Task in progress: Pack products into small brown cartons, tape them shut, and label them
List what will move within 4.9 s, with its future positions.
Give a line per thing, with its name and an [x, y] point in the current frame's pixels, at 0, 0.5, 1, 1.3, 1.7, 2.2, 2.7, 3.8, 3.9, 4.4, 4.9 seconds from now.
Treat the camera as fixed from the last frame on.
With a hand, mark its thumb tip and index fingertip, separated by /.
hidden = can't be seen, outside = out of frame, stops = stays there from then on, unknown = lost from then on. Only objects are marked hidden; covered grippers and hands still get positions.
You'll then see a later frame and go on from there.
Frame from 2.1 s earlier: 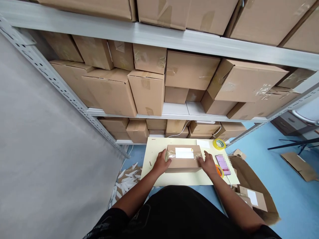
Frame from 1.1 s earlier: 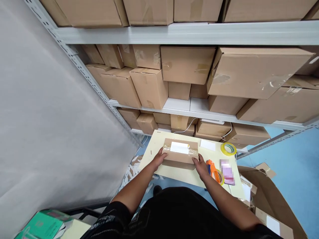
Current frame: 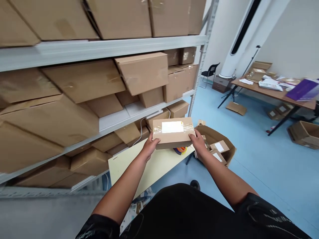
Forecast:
small taped brown carton with white label: [173, 131] [205, 129] [217, 131] [213, 134] [209, 133] stops
left hand: [159, 139]/[156, 130] [209, 120]/[205, 114] [220, 114]/[218, 110] [217, 112]/[213, 109] [213, 113]/[211, 112] [201, 121]/[198, 120] [169, 148]/[167, 146] outside outside unknown
right hand: [190, 133]/[191, 128] [235, 125]/[234, 123] [244, 123]/[245, 122] [240, 121]/[242, 121] [240, 123]/[239, 124] [227, 126]/[224, 128] [196, 133]/[195, 133] [112, 214]/[115, 212] [106, 228]/[111, 224] outside outside

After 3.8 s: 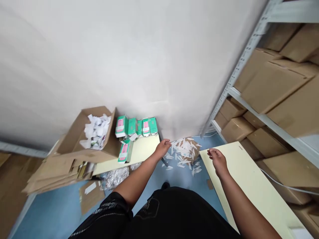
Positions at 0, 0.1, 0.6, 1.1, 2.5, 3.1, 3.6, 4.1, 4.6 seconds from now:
green and pink product box: [121, 125] [121, 125] [121, 125] [120, 126] [167, 126] [235, 173] [281, 197] [264, 188] [265, 192]
left hand: [171, 145]/[171, 142] [165, 146]/[164, 143] [132, 149]/[128, 143] [127, 134]/[116, 127] [157, 129]/[164, 134] [212, 156]/[211, 160] [252, 192]/[250, 184] [248, 180]/[253, 176] [261, 183]/[263, 182]
right hand: [211, 150]/[209, 151] [204, 147]/[203, 148] [169, 142]/[170, 143] [152, 141]/[154, 143] [170, 126]/[168, 124] [236, 173]/[235, 171] [281, 197]/[282, 196] [252, 189]/[263, 191] [256, 192]/[270, 195]

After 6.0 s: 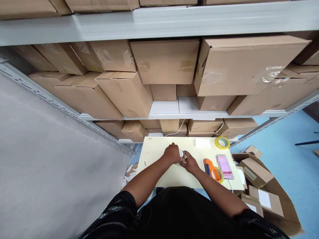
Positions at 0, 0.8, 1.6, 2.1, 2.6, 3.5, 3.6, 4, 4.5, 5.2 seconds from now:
green and pink product box: [183, 159] [179, 158] hidden hidden hidden hidden hidden hidden hidden [179, 141]
white cylindrical bottle: [181, 154] [176, 145] [179, 142] [181, 147] [184, 157] [174, 159] [174, 156] [176, 154] [194, 154] [204, 160]
left hand: [182, 160]/[177, 151] [161, 145]/[163, 145] [180, 156]/[176, 145] [185, 158]/[178, 147] [183, 160]/[186, 153] [174, 165]/[175, 155] [176, 168]/[172, 155] [174, 159]/[176, 153] [198, 161]/[194, 153] [209, 167]/[201, 157]
right hand: [181, 163]/[182, 153] [182, 158]/[185, 150] [179, 141]/[181, 139] [179, 150]/[183, 141] [188, 151]/[183, 146] [172, 156]/[176, 149] [171, 156]/[178, 148] [205, 160]/[202, 156] [225, 165]/[222, 161] [210, 159]/[201, 155]

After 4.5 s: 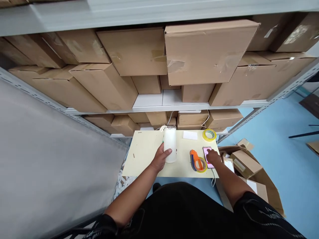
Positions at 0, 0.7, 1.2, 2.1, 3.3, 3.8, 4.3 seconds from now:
white cylindrical bottle: [170, 144] [178, 149] [160, 153] [145, 159] [148, 157] [146, 158] [165, 154]
left hand: [171, 149]/[172, 143] [179, 154]/[176, 147] [164, 162]/[159, 151] [140, 163]/[148, 156] [143, 162]/[153, 156] [141, 165]/[151, 156] [149, 155]/[150, 154]
right hand: [209, 156]/[207, 152] [185, 148]/[178, 145] [159, 154]/[163, 145] [145, 157]/[146, 152] [148, 152]/[151, 150] [143, 154]/[148, 149] [163, 149]/[168, 146]

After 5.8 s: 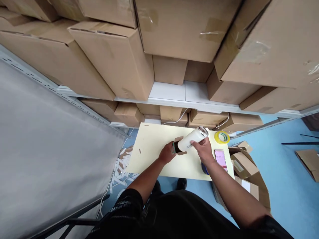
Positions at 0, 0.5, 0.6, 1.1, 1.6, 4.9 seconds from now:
green and pink product box: [186, 139] [180, 148] [183, 150] [186, 149] [185, 149] [150, 126]
white cylindrical bottle: [192, 139] [184, 146] [184, 147] [183, 148] [182, 148] hidden
right hand: [192, 140]/[198, 133] [180, 151]/[185, 146] [179, 152]/[182, 145] [179, 153]/[183, 143] [181, 153]/[186, 142] [153, 137]/[157, 134]

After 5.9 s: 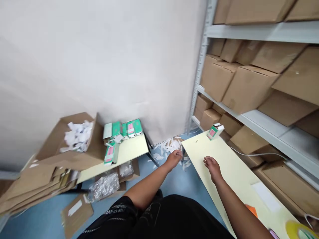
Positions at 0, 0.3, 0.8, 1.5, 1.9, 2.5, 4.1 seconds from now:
flattened brown carton with white label: hidden [30, 174] [30, 174] [30, 174] [30, 174] [21, 176] [1, 185]
left hand: [182, 156]/[182, 154] [155, 161]/[155, 158] [91, 185]/[92, 180] [16, 210]/[19, 206] outside/[3, 206] [16, 195]/[17, 192] outside
right hand: [206, 158]/[205, 158] [181, 154]/[181, 154] [118, 167]/[124, 166] [48, 183]/[59, 181] [30, 188]/[41, 185] [47, 177]/[54, 174] [24, 185]/[35, 181]

